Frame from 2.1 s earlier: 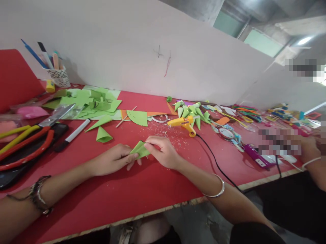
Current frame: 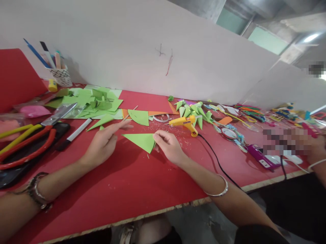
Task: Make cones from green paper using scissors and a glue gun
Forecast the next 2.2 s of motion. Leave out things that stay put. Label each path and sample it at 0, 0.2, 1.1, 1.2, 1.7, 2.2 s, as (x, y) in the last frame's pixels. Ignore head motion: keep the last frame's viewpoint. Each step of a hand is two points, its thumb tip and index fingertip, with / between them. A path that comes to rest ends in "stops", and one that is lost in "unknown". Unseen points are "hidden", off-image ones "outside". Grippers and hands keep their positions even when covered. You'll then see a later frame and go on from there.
green paper piece rolled into a cone: (143, 141) (142, 142) (142, 150) (141, 146) (139, 148) (136, 152)
left hand: (116, 135)/(130, 123) (120, 131)/(128, 139) (136, 153)/(121, 161) (135, 150)/(121, 158) (137, 153)/(127, 164) (137, 155)/(130, 168)
right hand: (153, 135)/(155, 145) (153, 136)/(156, 145) (148, 143)/(150, 150) (147, 144)/(151, 151) (142, 149)/(151, 155) (143, 150)/(153, 157)

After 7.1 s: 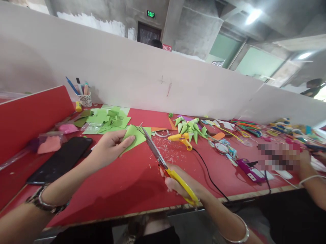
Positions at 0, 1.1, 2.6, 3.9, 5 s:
green paper piece rolled into a cone: (132, 138) (137, 139) (137, 148) (124, 161) (124, 161)
scissors with yellow and red handles: (165, 168) (171, 173) (169, 166) (157, 160) (157, 160)
left hand: (134, 138)/(123, 148) (137, 141)/(124, 151) (140, 151)/(129, 157) (97, 153)/(90, 142) (124, 170)/(122, 154)
right hand: (164, 180)/(164, 178) (165, 177)/(171, 181) (163, 167)/(169, 176) (173, 163)/(171, 160) (170, 163)/(170, 162)

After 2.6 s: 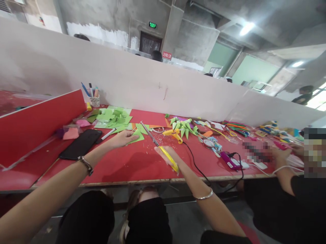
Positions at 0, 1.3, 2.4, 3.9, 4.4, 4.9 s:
green paper piece rolled into a cone: (137, 136) (127, 148) (127, 148) (127, 148) (128, 144) (136, 142)
scissors with yellow and red handles: (160, 148) (153, 148) stops
left hand: (139, 137)/(131, 142) (107, 140)/(101, 132) (126, 154)/(125, 143) (124, 158)/(122, 144) (126, 148)/(127, 147) unknown
right hand: (155, 148)/(160, 157) (165, 150)/(164, 149) (163, 151)/(163, 151) (172, 150)/(169, 150) (172, 152)/(171, 151) (158, 139)/(157, 133)

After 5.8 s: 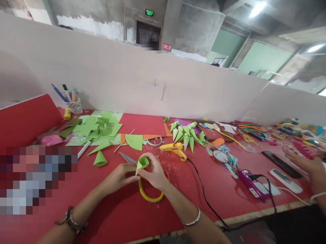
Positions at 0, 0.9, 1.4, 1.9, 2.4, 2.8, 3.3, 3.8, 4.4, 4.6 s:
green paper piece rolled into a cone: (142, 164) (134, 175) (137, 171) (138, 172) (141, 169) (147, 157) (144, 157) (139, 158) (130, 162) (129, 161)
left hand: (141, 178)/(143, 177) (138, 177)/(134, 180) (138, 176)/(139, 176) (137, 174)/(135, 178) (137, 175)/(136, 180) (139, 174)/(136, 184) (139, 176)/(134, 188) (138, 177)/(139, 171) (135, 166)/(134, 169) (133, 162)/(131, 168)
right hand: (136, 172)/(139, 159) (133, 181)/(131, 174) (135, 176)/(134, 171) (135, 175)/(134, 173) (134, 176)/(134, 174) (137, 170)/(138, 171) (136, 170)/(138, 173) (135, 171)/(136, 174) (132, 177)/(135, 185) (132, 176)/(135, 185)

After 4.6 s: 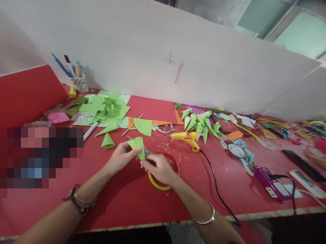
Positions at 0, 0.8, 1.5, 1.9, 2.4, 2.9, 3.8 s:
green paper piece rolled into a cone: (138, 146) (133, 146) (139, 148) (138, 145) (135, 144) (129, 142) (108, 134)
left hand: (142, 148)/(140, 154) (136, 143)/(136, 150) (144, 154)/(144, 154) (144, 153)/(145, 156) (143, 152)/(142, 155) (133, 145)/(129, 151) (111, 146)/(113, 131)
right hand: (141, 162)/(143, 171) (142, 164)/(145, 175) (140, 164)/(143, 171) (140, 163)/(142, 172) (142, 158)/(141, 167) (143, 158)/(139, 165) (139, 142)/(134, 138)

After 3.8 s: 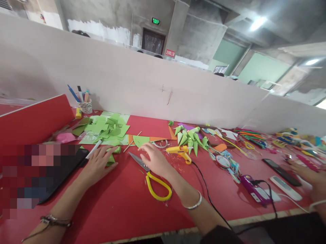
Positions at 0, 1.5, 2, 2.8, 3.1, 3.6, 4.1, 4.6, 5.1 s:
scissors with yellow and red handles: (152, 176) (152, 176) (155, 171) (151, 174) (151, 161) (136, 134) (140, 133) stops
green quarter-circle paper with pen marks: (142, 140) (142, 140) (144, 141) (105, 134) (108, 134) (117, 140) (130, 140) (144, 158) (150, 170)
left hand: (115, 161)/(118, 148) (143, 145)/(142, 134) (137, 137)/(138, 135) (99, 139)/(99, 139) (101, 139)/(100, 141) (108, 142)/(106, 142) (126, 150)/(124, 153) (141, 169)/(139, 174) (134, 177)/(147, 179)
right hand: (142, 155)/(138, 152) (153, 170)/(158, 176) (150, 177)/(154, 183) (159, 185)/(154, 173) (157, 174)/(156, 167) (136, 133)/(138, 130) (143, 166)/(134, 162) (153, 166)/(147, 165) (161, 170)/(155, 169)

